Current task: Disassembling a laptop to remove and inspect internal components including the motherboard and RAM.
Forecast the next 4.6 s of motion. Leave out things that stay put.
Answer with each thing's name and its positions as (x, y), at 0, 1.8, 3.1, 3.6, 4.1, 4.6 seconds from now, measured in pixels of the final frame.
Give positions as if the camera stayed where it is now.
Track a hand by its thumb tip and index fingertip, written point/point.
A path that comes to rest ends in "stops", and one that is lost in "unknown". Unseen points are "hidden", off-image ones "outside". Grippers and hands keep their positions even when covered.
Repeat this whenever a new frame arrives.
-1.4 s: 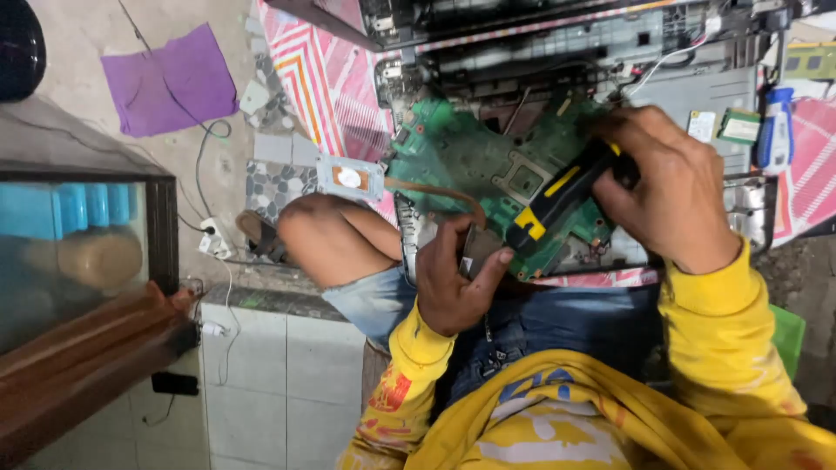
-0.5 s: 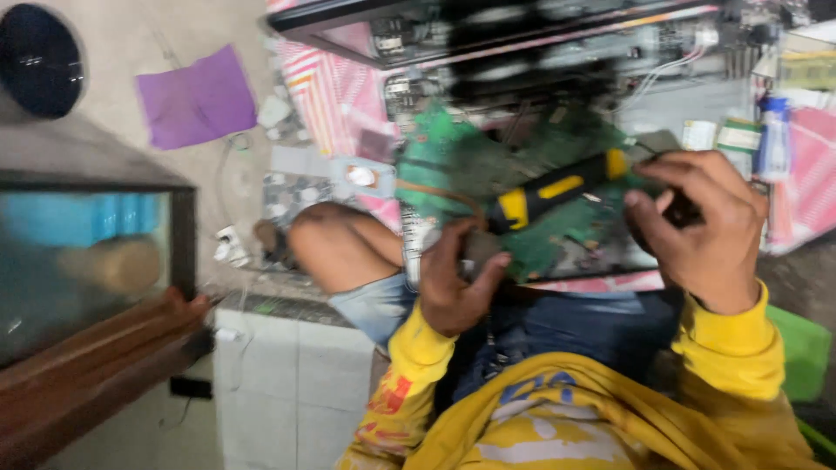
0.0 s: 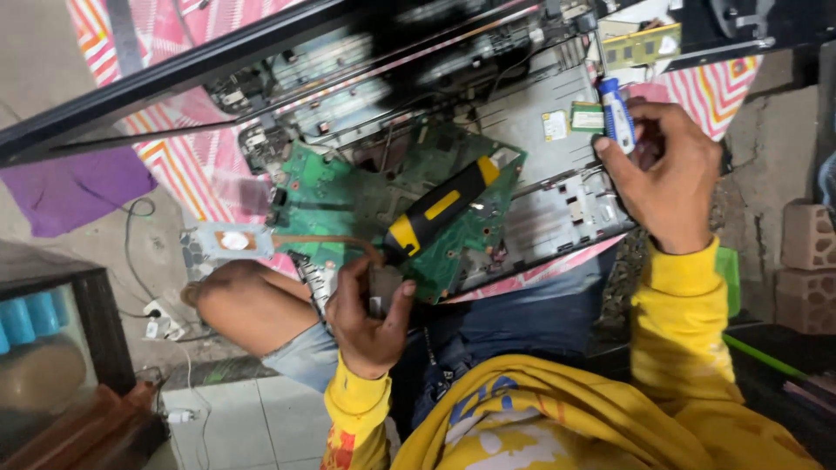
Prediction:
copper heat pipe heatsink: (317, 240) (298, 241) (320, 239) (324, 237) (303, 253) (306, 252)
long screwdriver with blue and white handle: (606, 76) (623, 227) (153, 463) (183, 422) (200, 419) outside
left hand: (407, 282)/(374, 261) (382, 304)/(345, 291) (351, 303)/(338, 299) (356, 302)/(344, 296) (340, 299)/(326, 306) (334, 303)/(330, 307)
right hand: (606, 142)/(631, 112) (636, 182)/(633, 184) (408, 332)/(377, 323) (406, 324)/(381, 304) (418, 325)/(387, 307) (392, 343)/(364, 339)

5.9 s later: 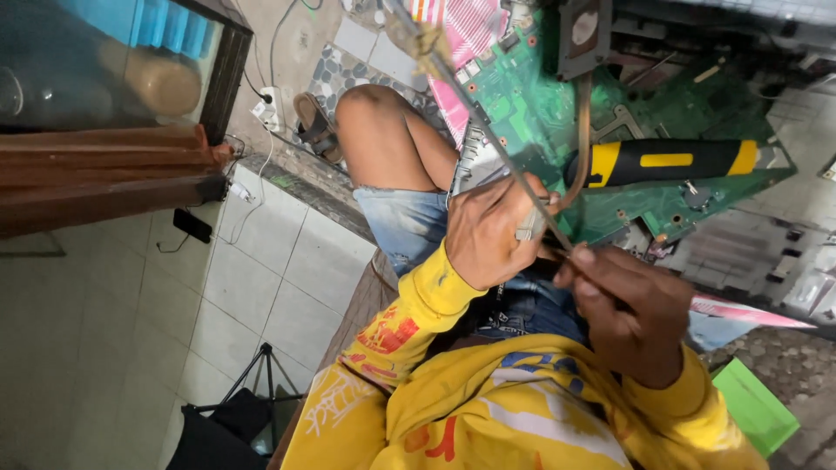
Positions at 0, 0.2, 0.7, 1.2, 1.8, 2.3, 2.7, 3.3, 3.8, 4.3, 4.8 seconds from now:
copper heat pipe heatsink: (584, 137) (582, 136) (587, 133) (566, 117) (467, 148) (502, 153) (490, 139) (523, 131) (519, 129) (520, 134) (515, 135)
long screwdriver with blue and white handle: (522, 183) (482, 189) (541, 234) (549, 163) (759, 218) (708, 186) (711, 174) (692, 169) stops
left hand: (549, 212)/(542, 206) (551, 214)/(540, 202) (545, 202)/(542, 203) (527, 215)/(552, 140) (559, 201)/(542, 182) (575, 217)/(567, 190) (557, 218)/(556, 188) (559, 216)/(559, 170) (552, 214)/(554, 169) (554, 216)/(555, 172) (566, 212)/(565, 162)
right hand: (576, 273)/(563, 253) (545, 261)/(533, 247) (558, 265)/(550, 247) (593, 254)/(587, 219) (781, 266)/(800, 239) (759, 231)/(774, 212) (753, 228)/(767, 218) (572, 214)/(577, 195) (572, 216)/(570, 202) stops

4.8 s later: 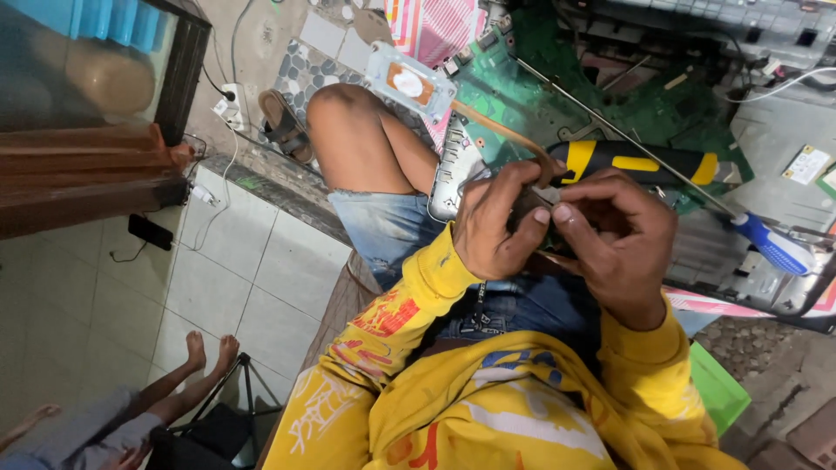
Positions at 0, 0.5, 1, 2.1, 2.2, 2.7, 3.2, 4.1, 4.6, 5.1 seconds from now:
copper heat pipe heatsink: (503, 132) (508, 118) (509, 119) (541, 123) (540, 121) (534, 104) (540, 94) (541, 97) (567, 111) (555, 122)
left hand: (557, 210)/(555, 159) (531, 218)/(547, 163) (556, 206)/(553, 147) (558, 211)/(569, 168) (558, 211)/(569, 167) (569, 208)/(567, 171) (577, 217)/(587, 172) (540, 225)/(539, 180) (546, 242)/(545, 188) (555, 257)/(535, 194)
right hand: (558, 207)/(560, 201) (564, 203)/(561, 189) (550, 200)/(553, 181) (560, 192)/(562, 181) (560, 193)/(561, 182) (564, 221)/(575, 181) (581, 223)/(585, 205) (555, 245)/(553, 223) (576, 246)/(572, 231) (570, 245)/(564, 229)

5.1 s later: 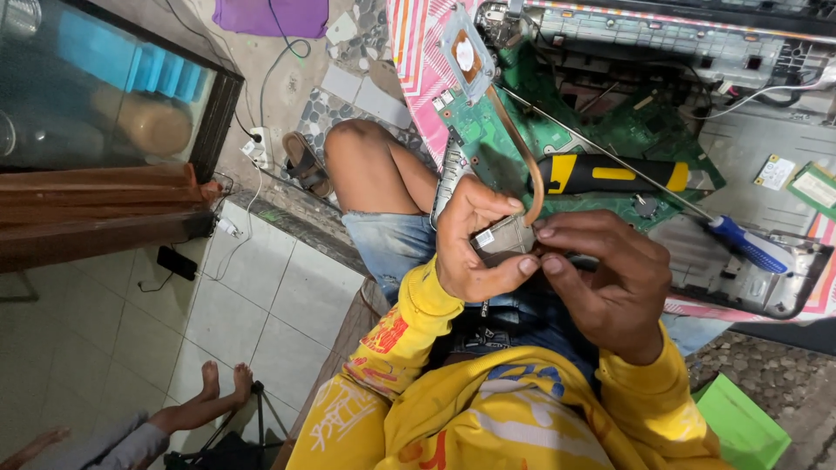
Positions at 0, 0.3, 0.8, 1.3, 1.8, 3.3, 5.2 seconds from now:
copper heat pipe heatsink: (522, 148) (543, 162) (579, 168) (562, 163) (649, 197) (526, 216) (523, 241)
left hand: (533, 263)/(512, 209) (558, 269)/(545, 227) (566, 265)/(550, 223) (557, 265)/(544, 230) (515, 229)/(536, 212) (524, 270)/(501, 261) (500, 253)/(491, 263)
right hand: (543, 251)/(536, 236) (570, 236)/(568, 220) (585, 216)/(583, 211) (573, 212)/(568, 211) (641, 227)/(636, 223) (648, 225)/(658, 213) unknown

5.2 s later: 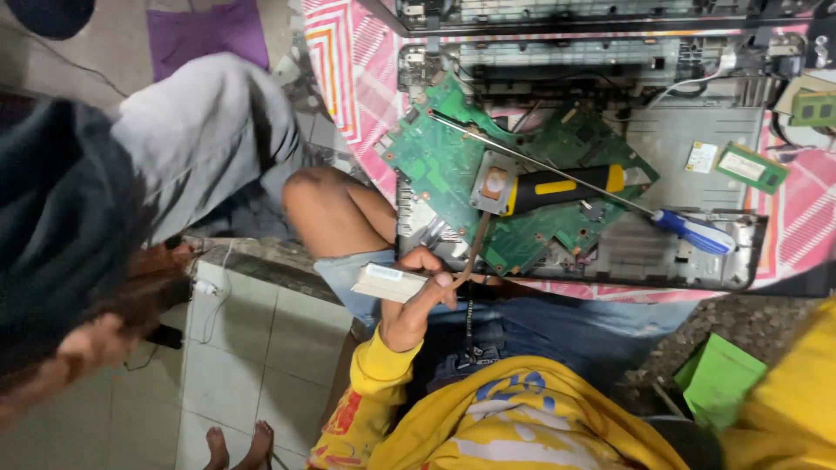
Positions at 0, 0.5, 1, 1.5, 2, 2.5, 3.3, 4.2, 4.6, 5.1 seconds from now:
copper heat pipe heatsink: (470, 261) (472, 262) (476, 289) (449, 314) (427, 234) (371, 188) (350, 183) (362, 178) (331, 176) (220, 194)
paintbrush with dark handle: hidden hidden hidden (655, 231) (655, 239) (587, 259) (542, 257) (539, 275) (530, 266) (533, 256)
left hand: (450, 279)/(445, 288) (461, 289)/(454, 286) (453, 313)/(439, 309) (409, 318)/(408, 311) (324, 228)/(404, 200) (388, 235)/(478, 218) (369, 241)/(464, 235) (379, 228)/(444, 237) (362, 227)/(421, 234) (279, 254)/(349, 229)

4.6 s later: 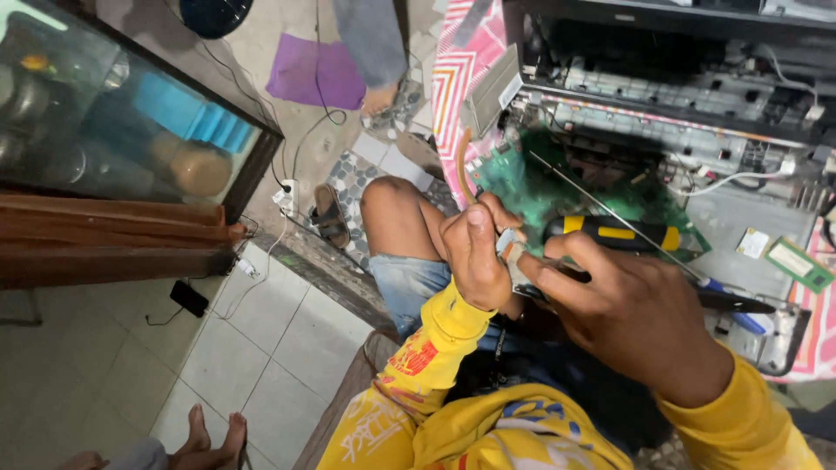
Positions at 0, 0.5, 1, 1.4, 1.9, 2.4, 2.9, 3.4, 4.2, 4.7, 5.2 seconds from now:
copper heat pipe heatsink: (461, 163) (376, 153) (344, 167) (429, 177) (435, 168) (454, 161) (464, 163) (344, 218) (488, 171) stops
paintbrush with dark handle: (607, 279) (610, 273) (591, 271) (548, 278) (536, 282) (535, 291) (541, 279) (611, 302) (577, 296) (574, 276) (580, 289)
left hand: (478, 207)/(515, 232) (404, 211)/(459, 210) (364, 212)/(429, 213) (442, 225)/(502, 240) (447, 217)/(500, 236) (462, 212)/(506, 240) (469, 208)/(516, 238) (370, 285)/(462, 280) (485, 209)/(530, 246) stops
right hand: (562, 291)/(529, 256) (597, 302)/(591, 259) (591, 293)/(582, 254) (550, 290)/(542, 267) (535, 296)/(515, 272) (542, 300)/(518, 279) (543, 293)/(517, 266) (618, 320)/(608, 293) (557, 303)/(527, 279) (550, 297)/(527, 270) (552, 299)/(528, 273)

